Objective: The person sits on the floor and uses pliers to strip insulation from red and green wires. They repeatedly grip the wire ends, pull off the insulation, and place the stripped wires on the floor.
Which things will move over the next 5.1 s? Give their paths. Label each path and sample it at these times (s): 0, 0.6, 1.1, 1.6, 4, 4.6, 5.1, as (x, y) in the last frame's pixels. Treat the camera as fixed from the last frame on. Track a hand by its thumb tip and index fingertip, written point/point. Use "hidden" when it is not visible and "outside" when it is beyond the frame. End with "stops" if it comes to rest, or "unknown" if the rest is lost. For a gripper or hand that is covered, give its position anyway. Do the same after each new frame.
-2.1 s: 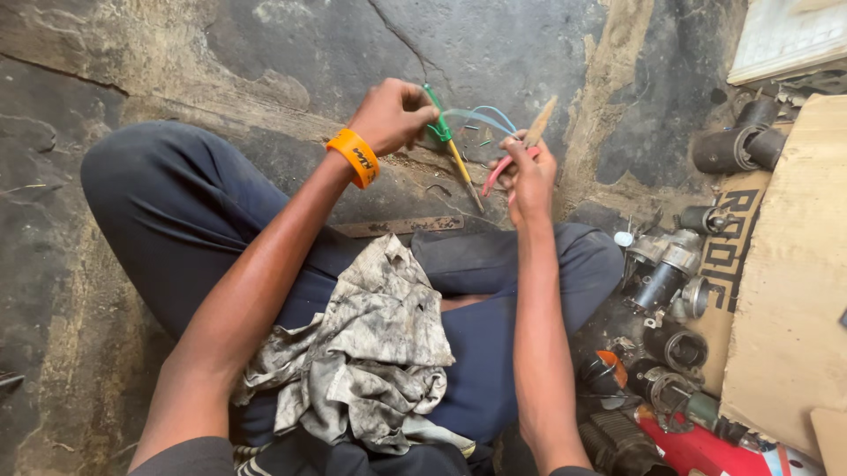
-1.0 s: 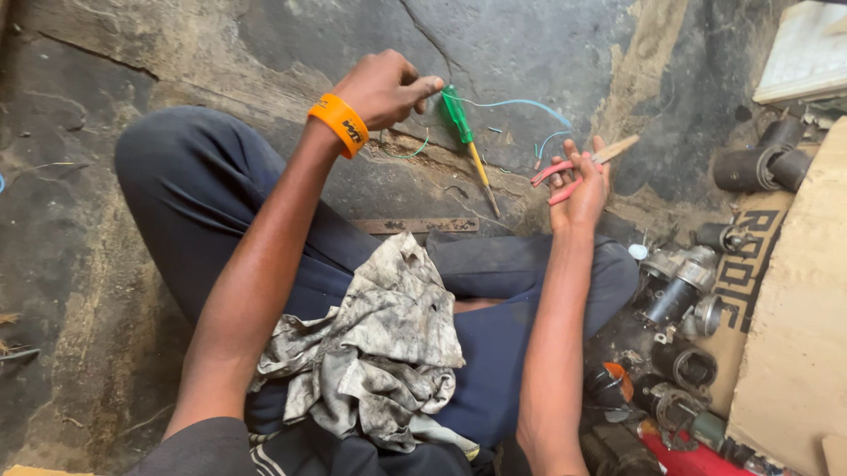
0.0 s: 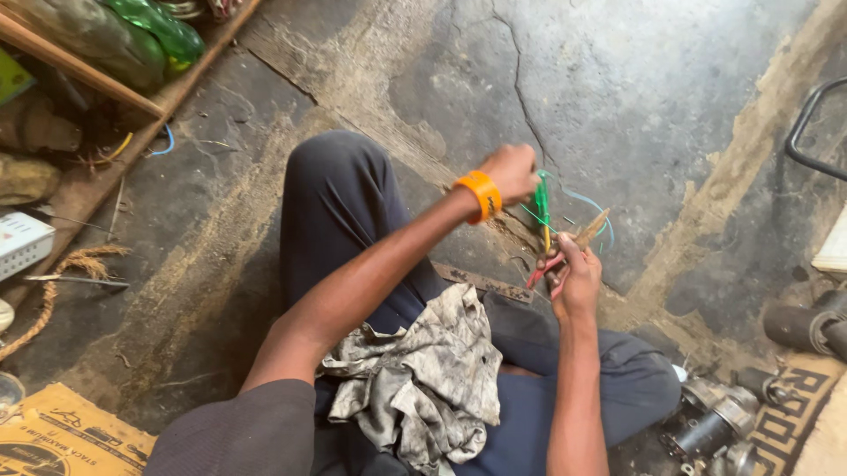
red-handled long-nose pliers: (569, 249) (664, 274) (676, 277) (644, 248) (630, 259) (651, 265) (679, 271)
green and blue wire: (543, 185) (546, 166) (548, 172) (581, 187) (637, 263) stops
left hand: (536, 179)/(523, 184) (463, 60)/(453, 72) (466, 91)/(450, 97) (533, 145)/(539, 112) unknown
right hand: (566, 239)/(557, 237) (660, 260)/(658, 261) (683, 259)/(672, 264) (640, 235)/(632, 239) (627, 252)/(627, 242) (646, 269)/(653, 245) (675, 283)/(678, 251)

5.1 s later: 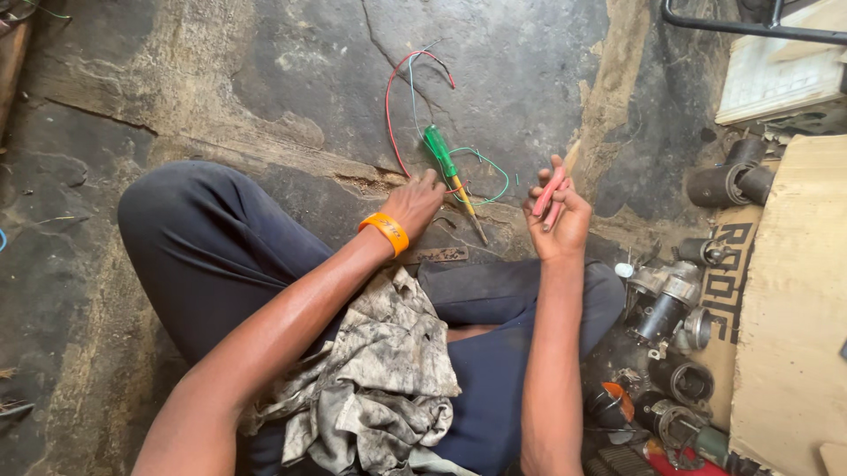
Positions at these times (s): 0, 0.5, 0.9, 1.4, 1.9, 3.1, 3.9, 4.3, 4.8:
red-handled long-nose pliers: (559, 178) (552, 179) (550, 180) (554, 172) (492, 194) (491, 198) (492, 185) (488, 180) (490, 196)
red wire with black sleeve: (393, 139) (387, 160) (355, 237) (353, 253) (411, 282) (384, 218) (385, 209) (383, 221) (396, 261)
left hand: (436, 194)/(440, 185) (432, 215)/(425, 212) (388, 160)/(386, 157) (388, 133)/(390, 132) (455, 212)/(453, 205) (567, 474)/(586, 463) outside (526, 399)/(558, 365) (449, 214)/(448, 203)
right hand: (556, 192)/(553, 158) (552, 188)/(550, 158) (547, 193)/(548, 160) (546, 193)/(552, 152) (471, 202)/(469, 190) (464, 203)/(469, 185) (469, 191)/(472, 173) (462, 195)/(467, 180) (463, 208)/(467, 190)

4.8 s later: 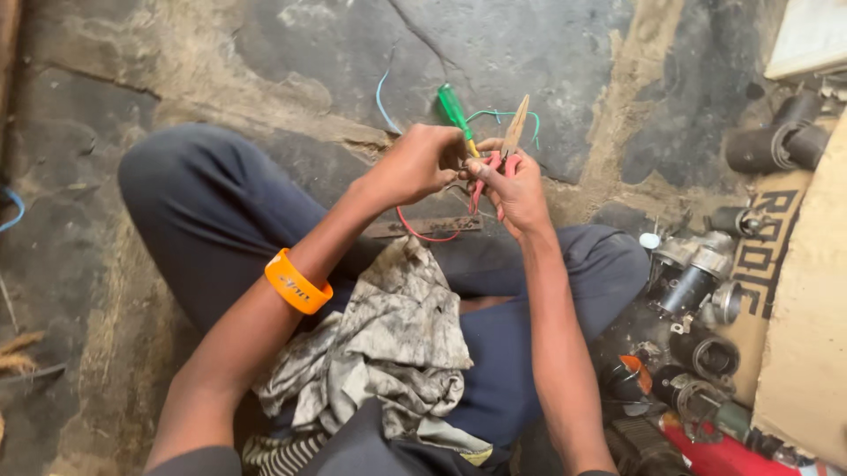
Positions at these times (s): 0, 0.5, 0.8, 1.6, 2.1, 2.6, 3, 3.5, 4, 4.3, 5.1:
red-handled long-nose pliers: (504, 152) (524, 149) (534, 147) (543, 149) (530, 148) (531, 143) (525, 144) (523, 143) (514, 149) (525, 147) (512, 158)
red wire with black sleeve: (404, 221) (402, 215) (403, 213) (408, 215) (411, 215) (419, 226) (414, 223) (420, 227) (395, 221) (395, 212) (398, 224)
left hand: (459, 172)/(459, 160) (464, 159)/(466, 162) (463, 172)/(473, 163) (476, 170)/(490, 162) (475, 169)/(480, 156) (481, 163)/(478, 158) (472, 166)/(472, 162) (471, 165)/(471, 160) (466, 177)/(461, 173) (465, 165)/(464, 168) (473, 182)/(460, 176)
right hand: (475, 166)/(479, 147) (501, 156)/(504, 140) (504, 156)/(512, 138) (514, 149)/(520, 144) (500, 156)/(511, 145) (495, 152)/(509, 141) (488, 155)/(499, 147) (486, 153)/(497, 146) (477, 160)/(489, 149) (486, 157)/(502, 146) (472, 172)/(487, 158)

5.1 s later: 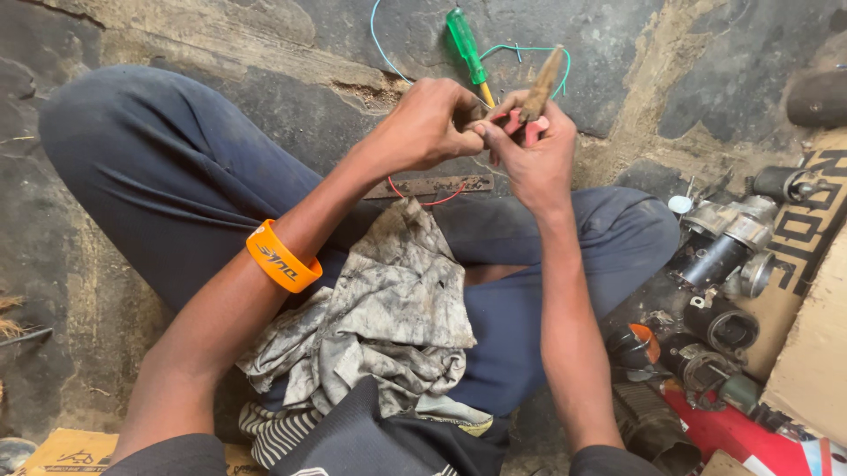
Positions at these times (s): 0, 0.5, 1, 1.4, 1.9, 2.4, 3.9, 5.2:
red-handled long-nose pliers: (529, 111) (561, 106) (548, 117) (526, 126) (525, 127) (529, 120) (578, 124) (584, 134)
red wire with black sleeve: (393, 188) (380, 188) (392, 190) (387, 188) (385, 185) (386, 197) (445, 171) (446, 197)
left hand: (480, 139)/(466, 131) (483, 131)/(481, 130) (485, 143)/(478, 134) (472, 148)/(461, 138) (464, 151)/(454, 140) (485, 140)/(466, 124) (496, 159)/(496, 140) (493, 171)/(485, 153)
right hand: (479, 126)/(498, 110) (510, 116)/(534, 101) (495, 128)/(518, 112) (477, 135)/(495, 126) (479, 137)/(493, 128) (485, 130)/(495, 121) (533, 136)/(551, 108) (541, 143)/(560, 118)

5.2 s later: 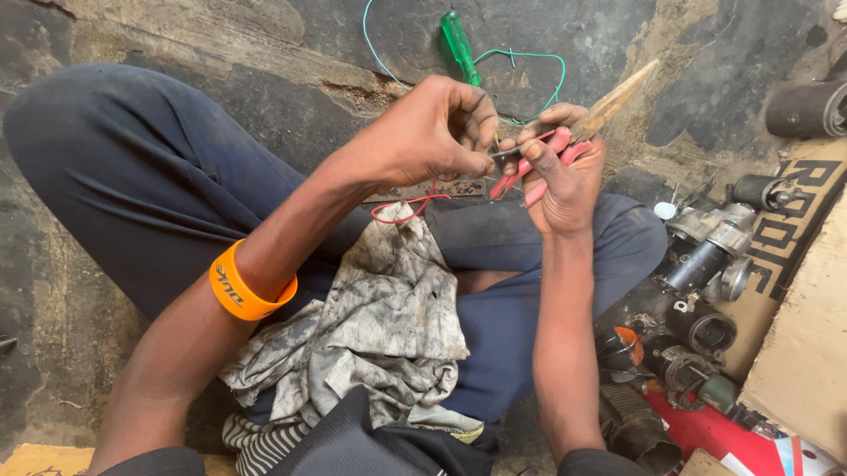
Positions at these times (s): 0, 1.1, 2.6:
red-handled long-nose pliers: (572, 136) (575, 142) (551, 144)
red wire with black sleeve: (434, 197) (463, 184) (434, 195)
left hand: (482, 171)/(474, 153) (505, 165)/(505, 167) (492, 152)/(486, 153)
right hand: (529, 144)/(547, 119) (537, 159)/(554, 135) (509, 156)/(526, 136)

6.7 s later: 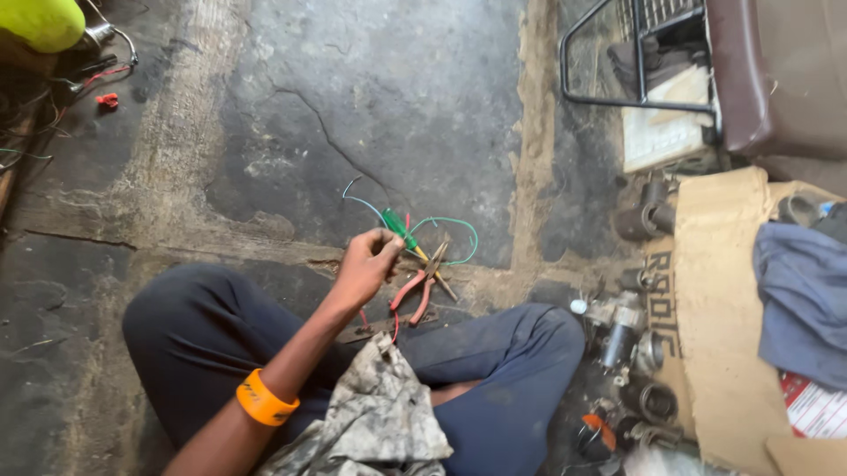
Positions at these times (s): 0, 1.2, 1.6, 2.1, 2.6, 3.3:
red wire with black sleeve: (396, 317) (384, 304) (385, 305) (393, 318) (436, 268) (447, 271)
clear plastic water bottle with red cap: hidden (452, 72) outside hidden hidden hidden
left hand: (400, 242)/(401, 250) (397, 238)/(399, 246) (393, 237)/(395, 242) (420, 256)/(421, 258) (428, 275)/(422, 272) (438, 275)/(443, 287)

